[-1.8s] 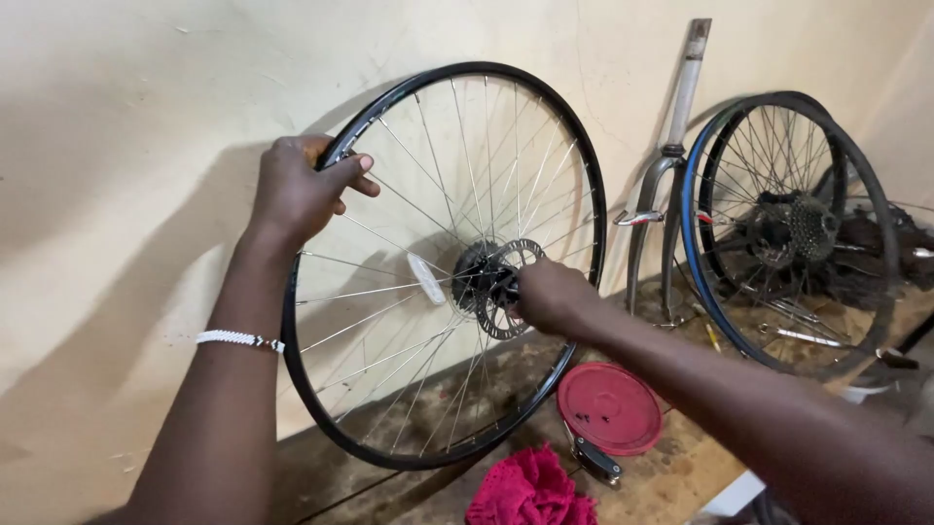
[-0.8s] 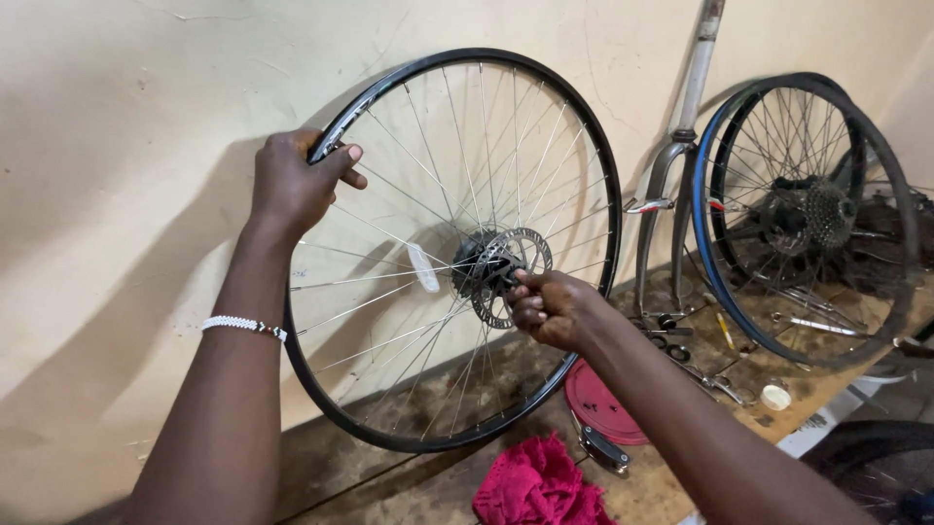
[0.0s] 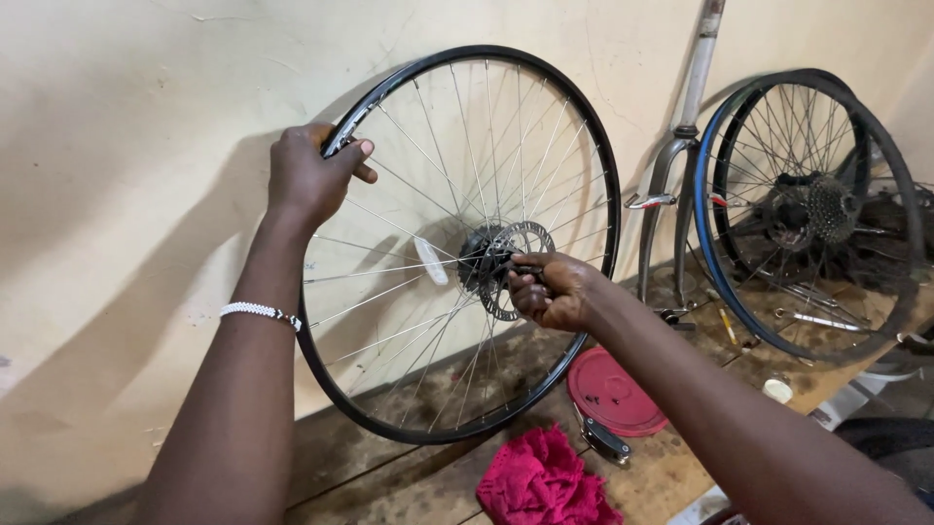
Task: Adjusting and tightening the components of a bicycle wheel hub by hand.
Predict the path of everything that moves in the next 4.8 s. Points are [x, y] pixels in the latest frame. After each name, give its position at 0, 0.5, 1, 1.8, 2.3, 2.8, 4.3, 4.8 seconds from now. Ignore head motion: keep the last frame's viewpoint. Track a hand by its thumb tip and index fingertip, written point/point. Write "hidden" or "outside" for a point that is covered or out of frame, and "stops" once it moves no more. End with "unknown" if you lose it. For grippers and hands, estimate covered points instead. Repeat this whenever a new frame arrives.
small folding hex multi-tool: [527, 271] [519, 269] [527, 288] [523, 278] [518, 266] [527, 292] [515, 262] [524, 274]
right hand: [514, 262]/[513, 276] [506, 304]/[525, 301] [517, 287]/[527, 293] [525, 267]/[523, 284] [509, 287]/[529, 308] [514, 260]/[508, 300] [527, 287]/[523, 282] [530, 263]/[526, 284]

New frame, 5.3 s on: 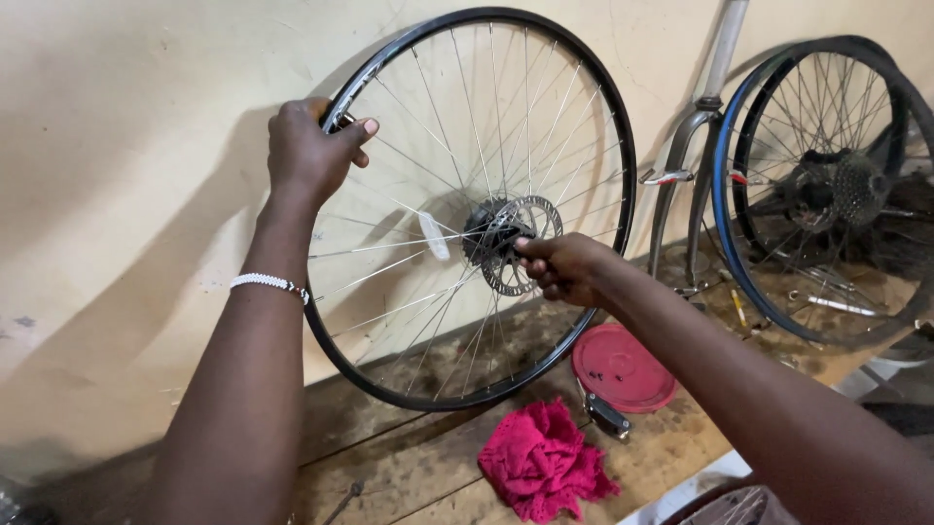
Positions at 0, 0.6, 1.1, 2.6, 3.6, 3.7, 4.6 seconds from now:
left hand: [370, 125]/[352, 139] [364, 129]/[351, 140] [366, 130]/[350, 140] [367, 133]/[353, 142] [349, 129]/[327, 128] stops
right hand: [519, 244]/[524, 261] [525, 235]/[519, 272] [513, 274]/[527, 266] [529, 279]/[524, 260] [513, 268]/[524, 273] [516, 270]/[524, 275] [526, 262]/[533, 281]

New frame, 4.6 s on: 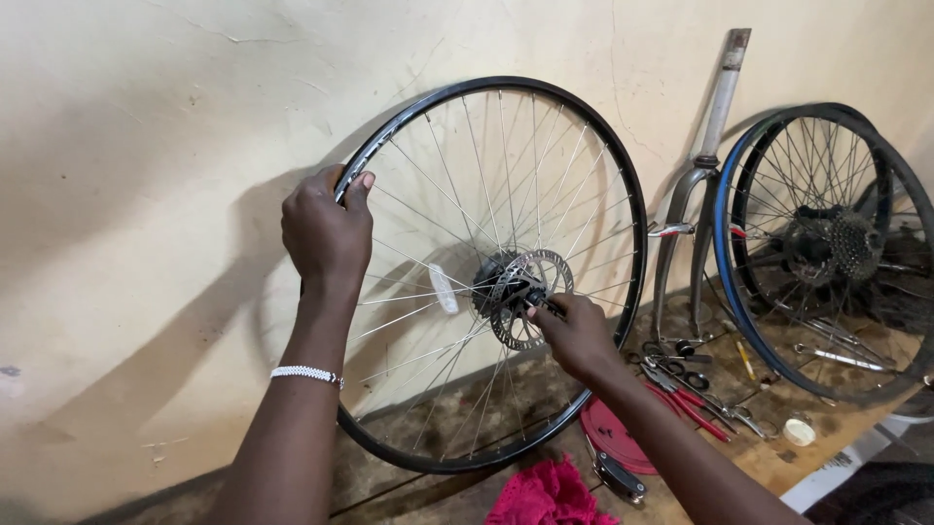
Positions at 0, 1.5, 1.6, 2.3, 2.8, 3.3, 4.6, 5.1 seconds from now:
black bicycle wheel with disc rotor: [483, 277] [481, 276] [481, 277] [483, 276] [483, 277] [483, 276] [483, 282] [465, 266]
small folding hex multi-tool: [547, 308] [532, 296] [532, 297] [545, 315] [546, 320] [539, 318] [552, 313] [551, 305]
left hand: [364, 180]/[347, 176] [365, 177]/[347, 172] [364, 177]/[348, 171] [371, 176]/[354, 170] [367, 177]/[351, 171] [369, 178]/[351, 173] [364, 181]/[348, 178] [364, 143]/[348, 140]
right hand: [534, 311]/[541, 331] [520, 313]/[536, 328] [516, 304]/[531, 320] [531, 301]/[538, 309] [536, 297]/[532, 317] [536, 296]/[529, 313] [531, 317]/[541, 330] [532, 308]/[538, 323]

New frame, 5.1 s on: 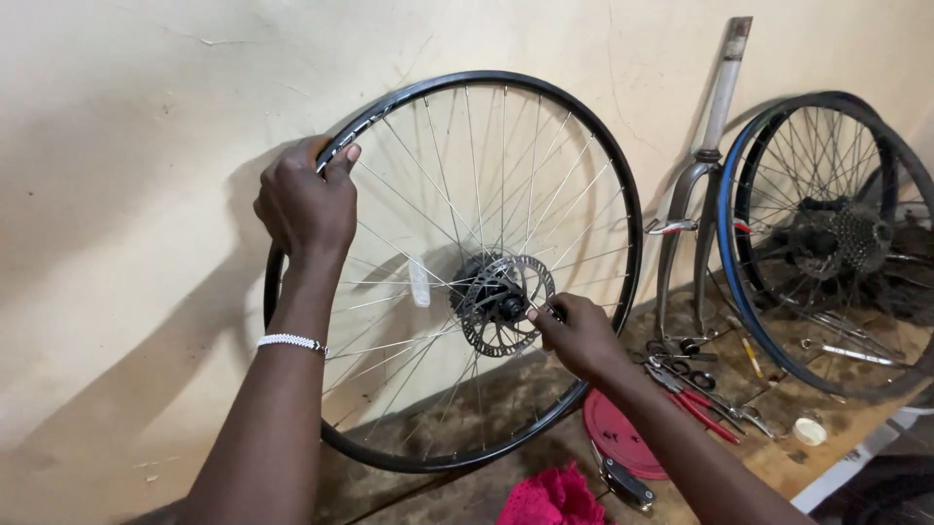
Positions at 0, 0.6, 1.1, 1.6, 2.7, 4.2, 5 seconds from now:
small folding hex multi-tool: [552, 314] [543, 327] [533, 332] [515, 329] [507, 314] [514, 333] [520, 335]
left hand: [350, 149]/[333, 147] [435, 258]/[442, 271] [503, 322]/[508, 319] [499, 322]/[504, 321] [510, 308]/[509, 328] [505, 318]/[505, 325] [505, 314]/[503, 328]
right hand: [532, 318]/[538, 332] [524, 330]/[532, 334] [515, 322]/[524, 349] [505, 331]/[518, 343] [503, 318]/[517, 325] [525, 332]/[524, 347] [511, 362]/[541, 325]

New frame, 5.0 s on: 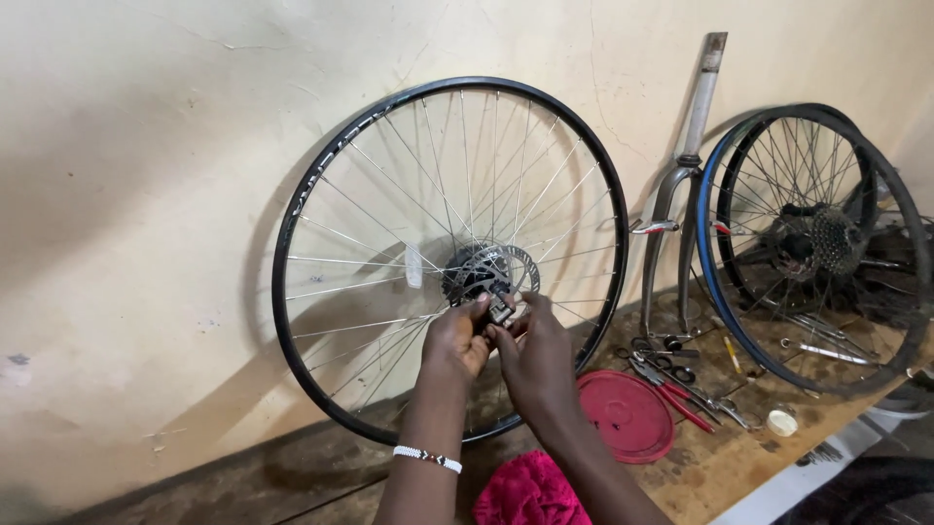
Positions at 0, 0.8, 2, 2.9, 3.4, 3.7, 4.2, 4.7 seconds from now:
left hand: [490, 292]/[488, 305] [496, 307]/[498, 299] [497, 299]/[503, 300] [501, 299]/[507, 297] [499, 306]/[504, 301] [493, 305]/[502, 306] [500, 306]/[501, 302] [487, 288]/[492, 303]
right hand: [491, 329]/[519, 298] [505, 321]/[514, 323] [523, 317]/[535, 303] [510, 316]/[516, 301] [526, 308]/[537, 295] [522, 323]/[517, 314] [530, 307]/[529, 330] [505, 312]/[521, 315]

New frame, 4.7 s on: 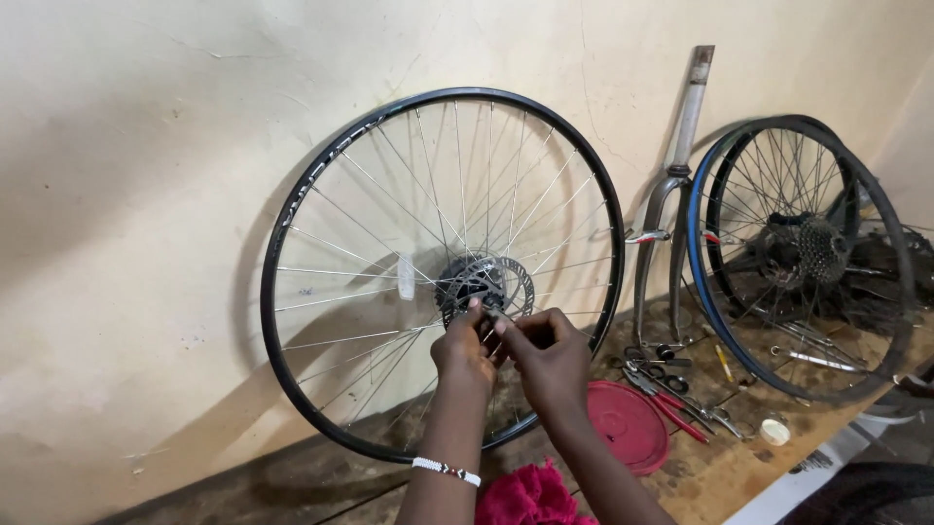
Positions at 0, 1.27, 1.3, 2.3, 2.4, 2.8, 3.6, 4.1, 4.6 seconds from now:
left hand: [479, 300]/[484, 314] [480, 307]/[485, 313] [481, 307]/[485, 313] [488, 307]/[493, 308] [487, 308]/[492, 309] [487, 309]/[493, 313] [488, 309]/[493, 311] [498, 310]/[500, 312] [484, 297]/[493, 309]
right hand: [498, 325]/[513, 328] [513, 333]/[523, 319] [513, 333]/[524, 320] [513, 322]/[521, 326] [516, 319]/[524, 326] [500, 323]/[510, 327] [511, 317]/[516, 313] [499, 328]/[506, 312] [508, 320]/[519, 326]

